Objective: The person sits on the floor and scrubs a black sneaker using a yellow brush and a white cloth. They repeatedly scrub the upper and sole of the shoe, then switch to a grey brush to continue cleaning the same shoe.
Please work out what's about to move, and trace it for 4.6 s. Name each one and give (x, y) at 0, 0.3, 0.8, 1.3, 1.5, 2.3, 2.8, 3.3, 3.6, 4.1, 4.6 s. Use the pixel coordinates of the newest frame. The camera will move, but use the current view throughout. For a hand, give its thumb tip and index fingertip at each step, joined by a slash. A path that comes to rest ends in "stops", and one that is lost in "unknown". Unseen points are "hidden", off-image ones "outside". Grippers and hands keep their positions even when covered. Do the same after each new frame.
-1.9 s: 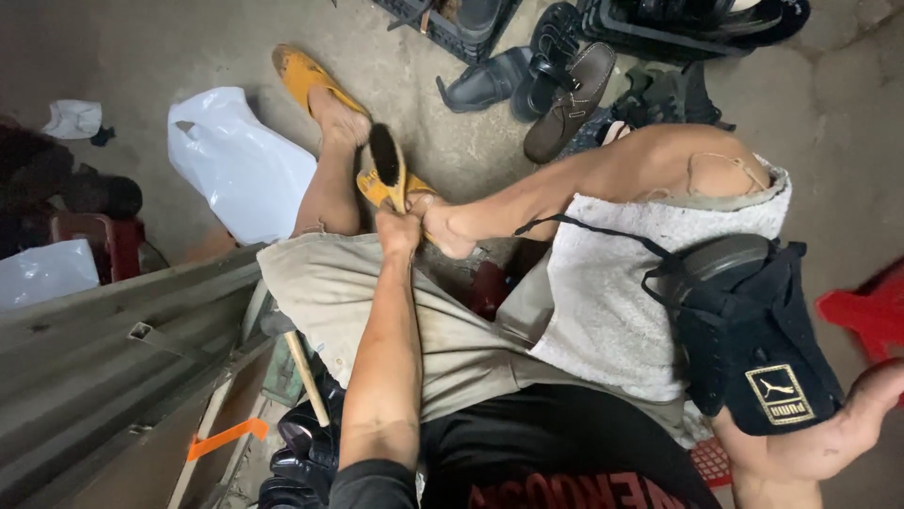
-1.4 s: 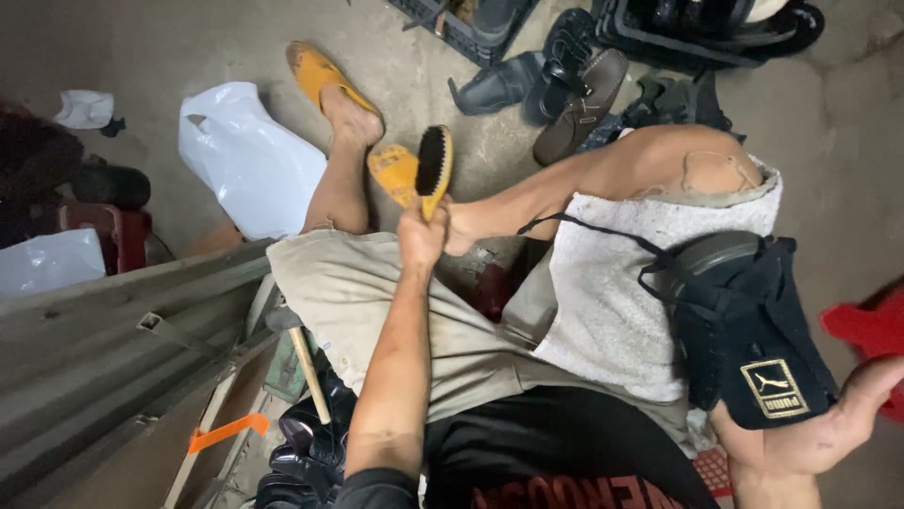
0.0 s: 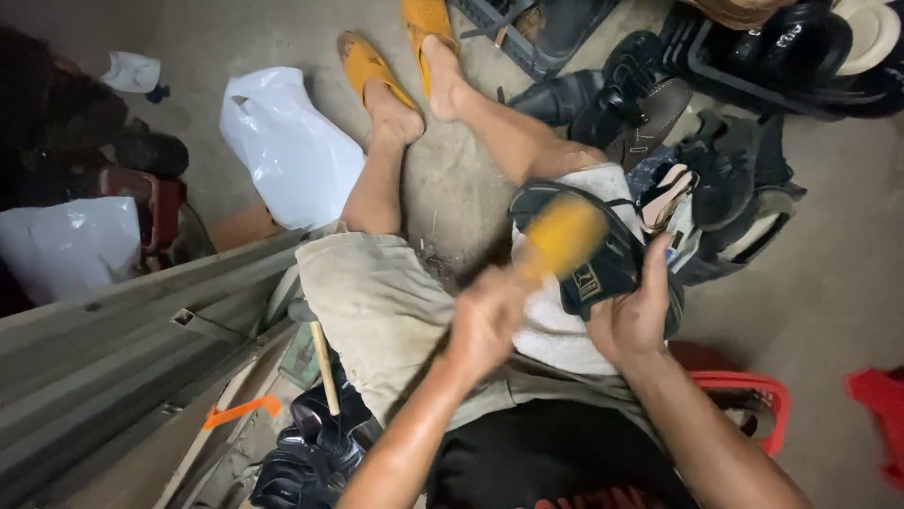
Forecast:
yellow shoe brush: (561, 240) (608, 267) (574, 253) (511, 240) (498, 251) (409, 206) (576, 310) (543, 286) (502, 259) (575, 326) (534, 288)
black Puma sneaker: (593, 257) (581, 225) (591, 237) (579, 292) (569, 295) (585, 283) (586, 269) (593, 286) (595, 283) (584, 270) (586, 281)
left hand: (528, 280)/(531, 252) (552, 298)/(562, 288) (530, 290)/(536, 277) (494, 286)/(486, 253) (497, 307)/(483, 263) (422, 248)/(393, 216) (526, 323)/(525, 272) (531, 318)/(517, 272) (509, 297)/(485, 250) (548, 346)/(535, 291) (518, 308)/(504, 268)
right hand: (678, 232)/(600, 211) (678, 244)/(608, 232) (660, 251)/(599, 220) (517, 312)/(534, 329) (524, 337)/(516, 320) (511, 325)/(547, 283) (557, 331)/(541, 319) (562, 338)/(541, 326) (548, 334)/(552, 317) (552, 330)/(543, 308) (541, 327)/(558, 340)

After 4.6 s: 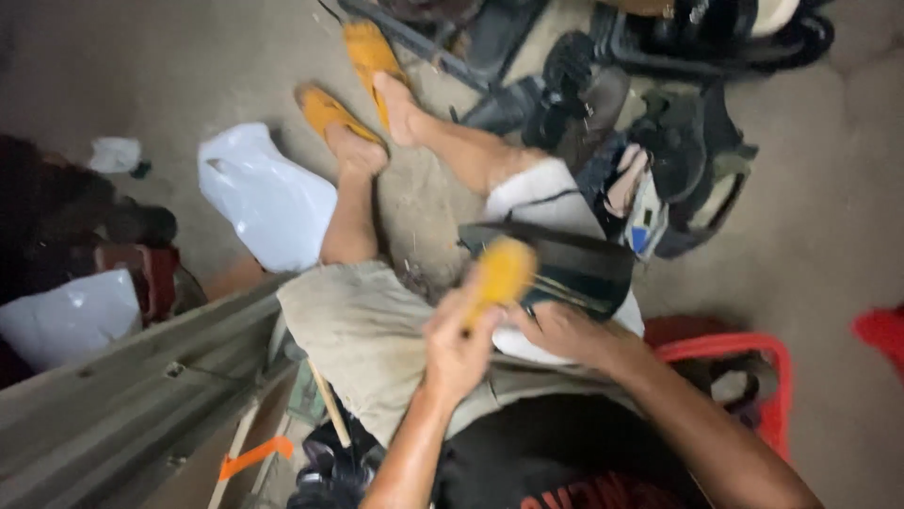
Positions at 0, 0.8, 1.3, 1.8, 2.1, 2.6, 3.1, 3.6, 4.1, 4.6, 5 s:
yellow shoe brush: (499, 280) (470, 249) (506, 269) (538, 310) (550, 321) (525, 302) (496, 309) (492, 282) (467, 263) (487, 274) (504, 273)
black Puma sneaker: (558, 269) (505, 267) (513, 294) (514, 255) (518, 259) (534, 319) (546, 323) (565, 236) (546, 198) (548, 222) (561, 232)
left hand: (487, 301)/(468, 265) (472, 286)/(450, 244) (494, 292)/(474, 246) (522, 337)/(502, 290) (532, 350)/(505, 303) (530, 353)/(498, 304) (505, 355)/(462, 314) (491, 311)/(466, 262) (457, 287)/(439, 246) (484, 301)/(472, 258) (499, 299)/(488, 265)
right hand: (521, 319)/(541, 330) (518, 269)/(504, 220) (520, 294)/(504, 266) (533, 311)/(541, 321) (535, 332)/(536, 308) (554, 327)/(538, 286) (552, 328)/(542, 281) (534, 279)/(558, 276) (498, 272)/(506, 250) (506, 328)/(535, 300) (532, 310)/(558, 302)

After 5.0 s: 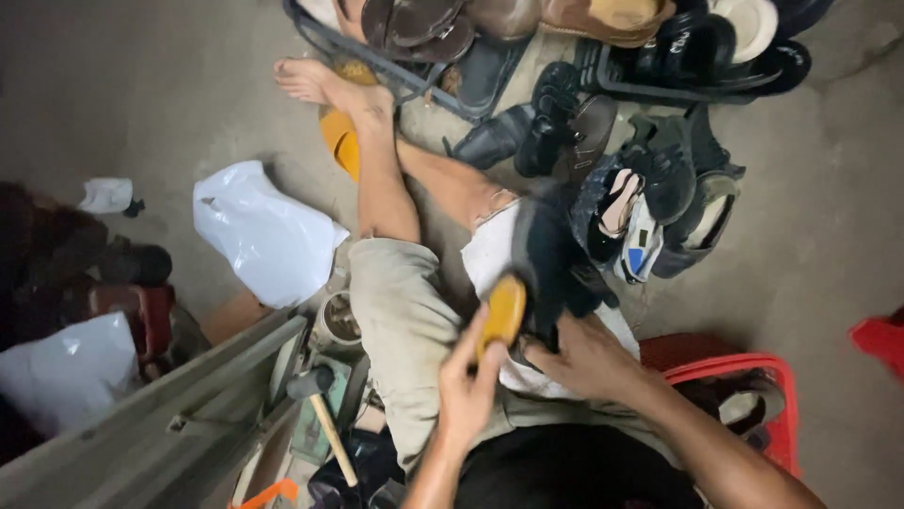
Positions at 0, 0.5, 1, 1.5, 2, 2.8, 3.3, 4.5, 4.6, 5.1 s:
yellow shoe brush: (501, 317) (470, 257) (478, 254) (508, 282) (481, 269) (477, 253) (483, 257) (484, 250) (484, 252) (443, 242)
black Puma sneaker: (554, 269) (538, 260) (545, 272) (554, 261) (527, 258) (536, 266) (544, 259) (545, 265) (548, 265) (531, 268)
left hand: (498, 344)/(485, 309) (486, 294)/(465, 259) (484, 282)/(469, 243) (510, 307)/(492, 265) (499, 311)/(488, 283) (484, 287)/(467, 251) (497, 291)/(478, 256) (488, 273)/(470, 235) (487, 274)/(469, 236) (452, 267)/(438, 240)
right hand: (531, 350)/(556, 338) (537, 338)/(548, 316) (552, 337)/(575, 338) (562, 285)/(556, 255) (564, 293)/(558, 245) (570, 261)/(566, 239) (577, 228)/(549, 217) (585, 219)/(549, 215) (582, 221)/(549, 216) (549, 246)/(526, 272)

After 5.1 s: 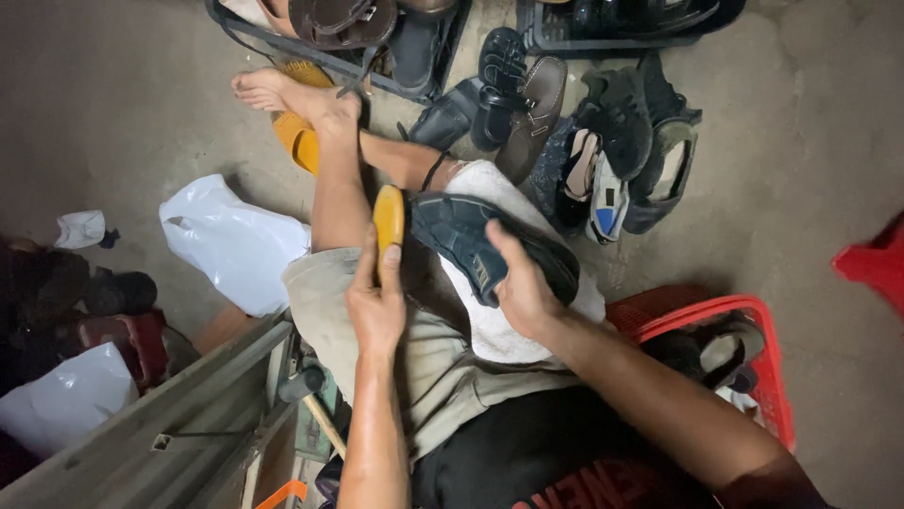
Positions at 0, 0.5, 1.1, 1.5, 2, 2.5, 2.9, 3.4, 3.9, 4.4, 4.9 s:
yellow shoe brush: (388, 229) (423, 256) (432, 253) (505, 248) (422, 249) (432, 248) (349, 236) (416, 244) (405, 246) (432, 301) (443, 264)
black Puma sneaker: (477, 243) (511, 267) (574, 256) (490, 233) (467, 233) (477, 233) (518, 237) (542, 238) (529, 243) (469, 237) (488, 291)
left hand: (400, 253)/(385, 228) (431, 288)/(409, 251) (442, 291)/(429, 265) (482, 284)/(475, 257) (451, 285)/(442, 264) (456, 282)/(441, 257) (365, 259)/(345, 243) (431, 278)/(404, 246) (420, 272)/(397, 247) (431, 325)/(409, 289) (439, 297)/(420, 260)
right hand: (490, 218)/(475, 248) (460, 286)/(465, 289) (550, 278)/(557, 254) (587, 228)/(539, 219) (546, 174)/(468, 190) (548, 175)/(469, 185) (483, 250)/(503, 263) (495, 275)/(497, 271) (506, 274)/(499, 264) (475, 238)/(473, 219) (483, 191)/(441, 217)

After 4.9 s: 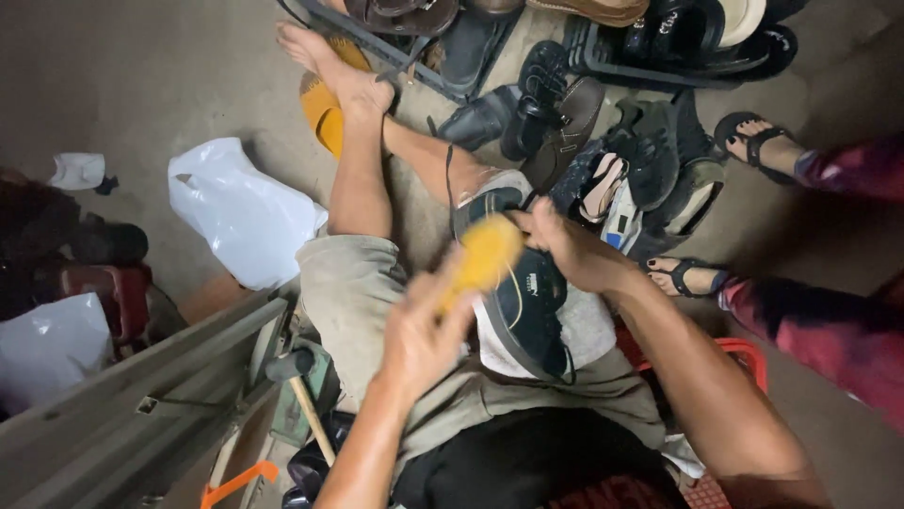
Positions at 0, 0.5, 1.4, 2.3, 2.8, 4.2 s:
yellow shoe brush: (480, 260) (463, 249) (448, 239) (443, 256) (487, 327) (465, 243)
black Puma sneaker: (523, 294) (531, 291) (533, 287) (525, 216) (547, 239) (536, 251)
left hand: (471, 293)/(458, 252) (461, 281)/(447, 238) (448, 274)/(431, 233) (457, 311)/(428, 263) (482, 359)/(471, 312) (469, 273)/(448, 236)
right hand: (540, 192)/(481, 212) (535, 219)/(504, 228) (517, 290)/(498, 248) (490, 289)/(495, 264) (521, 335)/(532, 304) (541, 319)/(537, 253)

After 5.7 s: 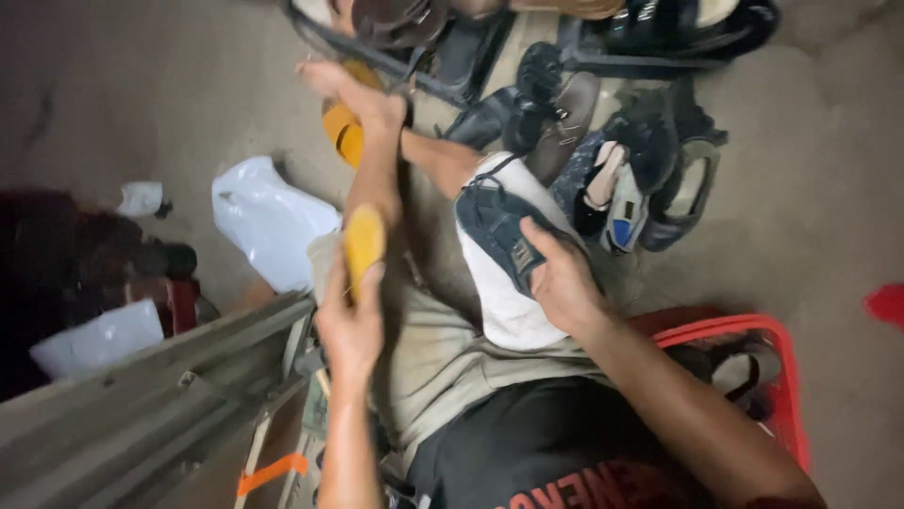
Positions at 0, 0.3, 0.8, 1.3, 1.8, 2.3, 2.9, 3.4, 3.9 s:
yellow shoe brush: (363, 250) (322, 329) (336, 318) (358, 312) (347, 314) (346, 315) (335, 303) (329, 310) (333, 303)
black Puma sneaker: (508, 233) (594, 227) (695, 291) (724, 361) (702, 403) (699, 434) (689, 381) hidden hidden
left hand: (374, 267)/(339, 249) (331, 343)/(310, 325) (347, 339)/(317, 325) (368, 332)/(342, 318) (359, 333)/(334, 320) (357, 338)/(333, 323) (341, 319)/(322, 305) (339, 323)/(319, 318) (342, 314)/(323, 306)
right hand: (521, 210)/(514, 212) (612, 233)/(597, 233) (728, 307)/(725, 291) (744, 343)/(734, 352) (698, 392)/(717, 387) (675, 409)/(708, 426) (658, 301)/(653, 296) (651, 171)/(691, 150) (685, 153)/(692, 137)

